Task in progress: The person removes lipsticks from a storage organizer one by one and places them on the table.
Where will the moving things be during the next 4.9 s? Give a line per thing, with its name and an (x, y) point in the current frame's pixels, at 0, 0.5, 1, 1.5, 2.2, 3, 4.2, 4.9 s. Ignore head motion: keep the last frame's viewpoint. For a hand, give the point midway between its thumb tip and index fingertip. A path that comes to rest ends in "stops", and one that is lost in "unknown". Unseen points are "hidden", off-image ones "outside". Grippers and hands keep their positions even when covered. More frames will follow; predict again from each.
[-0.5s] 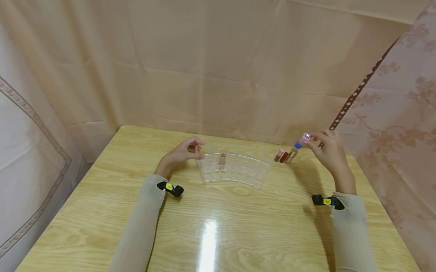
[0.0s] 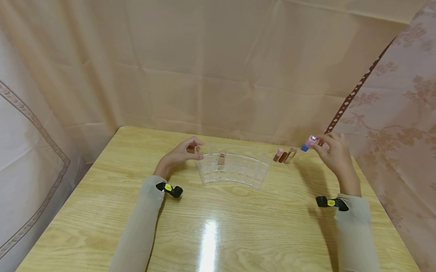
pink and blue lipstick: (309, 144) (307, 149) (301, 154) (298, 156) stops
right hand: (314, 142) (312, 147) (306, 151) (301, 153) (300, 155) stops

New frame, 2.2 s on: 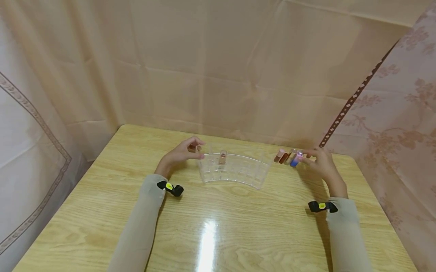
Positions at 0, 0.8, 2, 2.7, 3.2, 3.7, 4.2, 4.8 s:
right hand: (301, 156) (301, 157) (300, 156) (298, 156) (298, 154) (297, 152) (296, 146) (282, 136)

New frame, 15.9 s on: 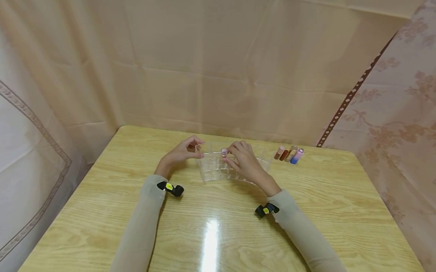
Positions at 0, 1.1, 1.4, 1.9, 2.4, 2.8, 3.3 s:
beige lipstick with clear cap: (224, 156) (226, 155) (227, 154) (228, 153) (233, 150) (237, 147) (248, 143)
right hand: (225, 158) (226, 156) (228, 156) (230, 155) (234, 151) (239, 148) (250, 143)

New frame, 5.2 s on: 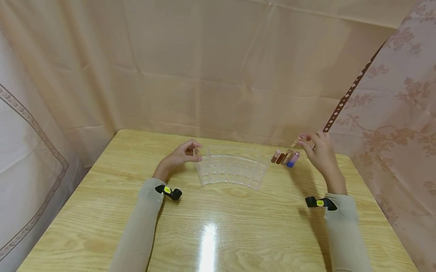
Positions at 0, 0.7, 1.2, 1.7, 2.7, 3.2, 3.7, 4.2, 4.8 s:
beige lipstick with clear cap: (298, 141) (307, 146) (307, 152) (305, 155) (302, 158) stops
right hand: (301, 141) (311, 145) (311, 151) (308, 153) (305, 156) (305, 156) (304, 158) stops

